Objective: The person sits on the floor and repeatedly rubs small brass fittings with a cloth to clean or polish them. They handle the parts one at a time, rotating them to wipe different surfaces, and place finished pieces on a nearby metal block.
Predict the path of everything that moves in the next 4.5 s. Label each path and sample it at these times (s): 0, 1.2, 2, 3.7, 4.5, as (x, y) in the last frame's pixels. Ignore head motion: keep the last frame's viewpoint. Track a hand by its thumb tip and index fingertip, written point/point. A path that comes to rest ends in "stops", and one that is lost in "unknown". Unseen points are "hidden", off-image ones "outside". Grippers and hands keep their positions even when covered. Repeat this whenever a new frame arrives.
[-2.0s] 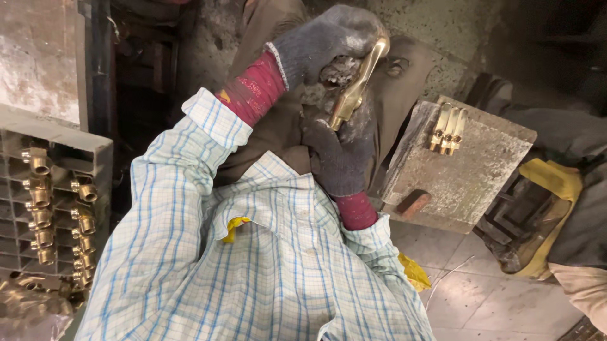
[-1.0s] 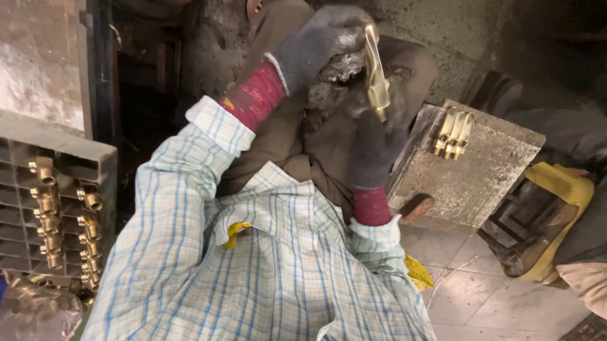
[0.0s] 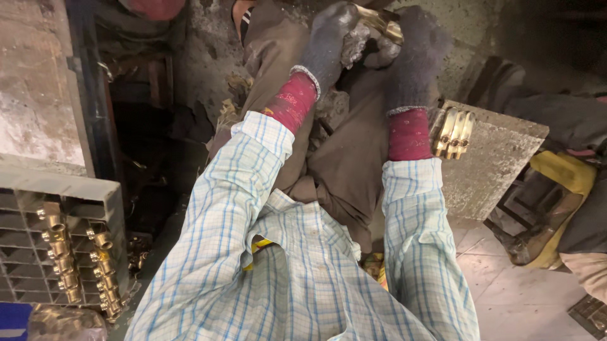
brass tap fitting: (379, 25) (356, 91) (386, 40) (340, 118) (308, 101)
reddish-brown polishing compound bar: (427, 211) (427, 211) (427, 211) (427, 211) (435, 161)
dirty gray rag: (356, 45) (322, 106) (355, 37) (324, 110) (294, 92)
left hand: (348, 7)/(360, 10) (330, 69)/(343, 58) (359, 4)/(365, 16) (351, 74)/(360, 81) (309, 59)/(321, 58)
right hand: (397, 38)/(400, 14) (355, 127)/(360, 117) (374, 53)/(379, 43) (423, 146)/(427, 154) (452, 169)/(446, 146)

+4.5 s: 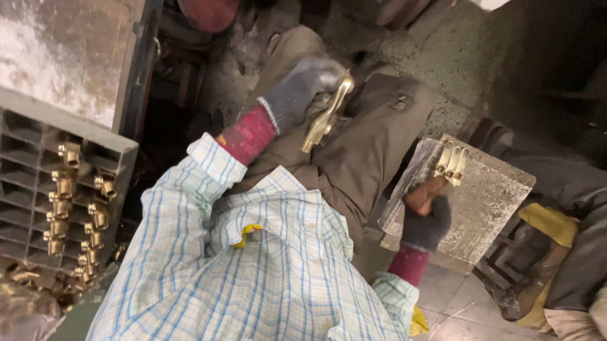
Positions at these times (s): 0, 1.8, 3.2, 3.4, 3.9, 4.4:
brass tap fitting: (328, 114) (370, 107) (395, 68) (394, 71) (393, 69) (380, 66)
reddish-brown polishing compound bar: (426, 192) (431, 211) stops
dirty gray rag: (319, 104) (353, 105) (370, 75) (370, 77) (368, 75) (360, 73)
left hand: (336, 79)/(345, 81) (363, 70)/(370, 71) (370, 48)/(375, 57) (369, 48)/(374, 57) (370, 48)/(374, 60) (365, 51)/(368, 60)
right hand: (441, 201)/(436, 182) (391, 159)/(401, 138) (380, 72)/(390, 57) (386, 72)/(400, 66) (387, 63)/(393, 57) (371, 67)/(379, 57)

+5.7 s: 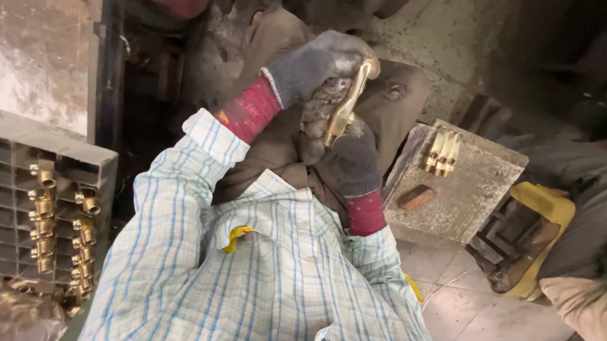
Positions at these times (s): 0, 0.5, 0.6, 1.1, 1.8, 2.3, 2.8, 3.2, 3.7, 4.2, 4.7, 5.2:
brass tap fitting: (349, 100) (353, 105) (353, 103) (353, 102) (369, 45) (380, 38) (382, 38) (350, 59) (351, 94) (268, 81) outside hidden
dirty gray rag: (328, 95) (333, 97) (333, 95) (333, 94) (335, 52) (350, 46) (356, 47) (323, 52) (320, 94) hidden hidden hidden
left hand: (360, 67)/(368, 69) (371, 73)/(382, 75) (370, 72)/(380, 75) (369, 65)/(377, 72) (339, 18)/(349, 23) (349, 23)/(358, 28) (354, 21)/(363, 24) (334, 21)/(347, 29) (338, 55)/(356, 60) (278, 82)/(280, 80) outside outside
right hand: (343, 143)/(322, 114) (350, 145)/(329, 113) (326, 145)/(325, 115) (349, 137)/(330, 107) (388, 56)/(391, 62) (416, 30)/(404, 39) (404, 51)/(414, 38) (350, 99)/(350, 80) (345, 125)/(345, 100) (286, 126)/(290, 101) (287, 118)/(286, 108) (283, 122)/(280, 115)

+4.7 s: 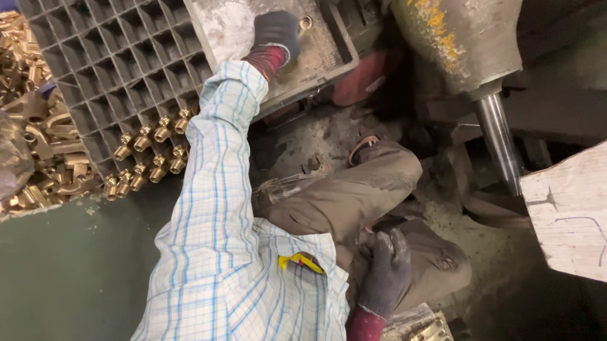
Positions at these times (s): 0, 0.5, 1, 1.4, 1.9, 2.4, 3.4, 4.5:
brass tap fitting: (202, 131) (202, 131) (202, 131) (246, 155) (313, 191) (397, 236) (451, 294) (449, 291)
dirty gray rag: hidden hidden hidden hidden hidden (354, 198) (434, 261) (428, 248)
left hand: (290, 36)/(290, 36) (258, 10)/(256, 7) unknown
right hand: (378, 242)/(381, 234) (372, 241)/(372, 233) (375, 232)/(379, 224) (374, 246)/(379, 239) (374, 253)/(374, 248) (400, 278)/(413, 276) (408, 298)/(406, 291) (401, 304)/(406, 308)

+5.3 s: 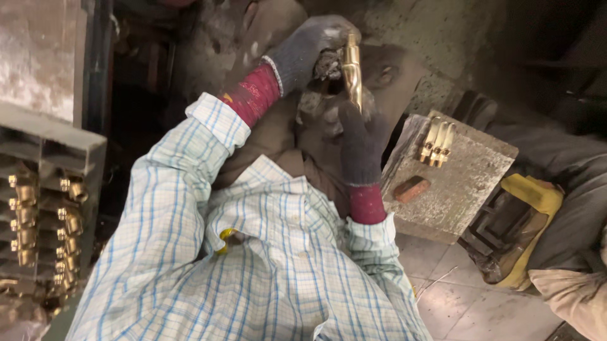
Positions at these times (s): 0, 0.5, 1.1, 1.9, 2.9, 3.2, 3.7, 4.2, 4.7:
brass tap fitting: (353, 74) (369, 21) (368, 26) (366, 37) (345, 82) (347, 88) (347, 90) (351, 83) (361, 24)
dirty gray rag: (328, 65) (351, 32) (353, 41) (345, 44) (324, 62) (325, 65) (326, 64) (330, 58) (339, 35)
left hand: (349, 37)/(356, 40) outside/(358, 10) (352, 11)/(356, 18) (351, 11)/(360, 16) (346, 45)/(360, 48) (351, 48)/(366, 50) (354, 50)/(367, 48) (354, 40)/(364, 37) (340, 1)/(348, 8)
right hand: (348, 104)/(342, 93) (373, 36)/(368, 48) (373, 34)/(369, 33) (361, 51)/(361, 56) (315, 120)/(321, 109) (309, 125)/(317, 118) (313, 122)/(317, 113) (320, 116)/(320, 108) (369, 52)/(367, 57)

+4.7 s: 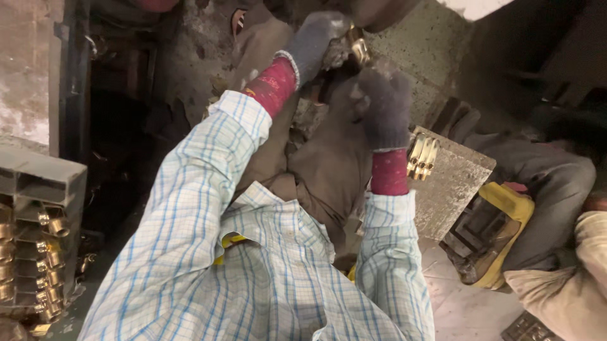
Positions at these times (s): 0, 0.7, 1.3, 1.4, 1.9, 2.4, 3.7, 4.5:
brass tap fitting: (358, 47) (319, 82) (299, 84) (302, 84) (356, 121) (347, 134) (359, 52) (356, 63)
left hand: (336, 20)/(344, 28) (289, 72)/(294, 55) (239, 92)/(246, 63) (246, 89)/(255, 62) (301, 133)/(308, 109) (350, 153)/(357, 115) (363, 68)/(365, 50) (357, 78)/(363, 61)
right hand: (365, 79)/(364, 85) (353, 124)/(374, 92) (364, 123)/(366, 105) (359, 126)/(360, 105) (324, 147)/(332, 127) (350, 124)/(330, 106) (321, 85)/(336, 70) (339, 93)/(348, 79)

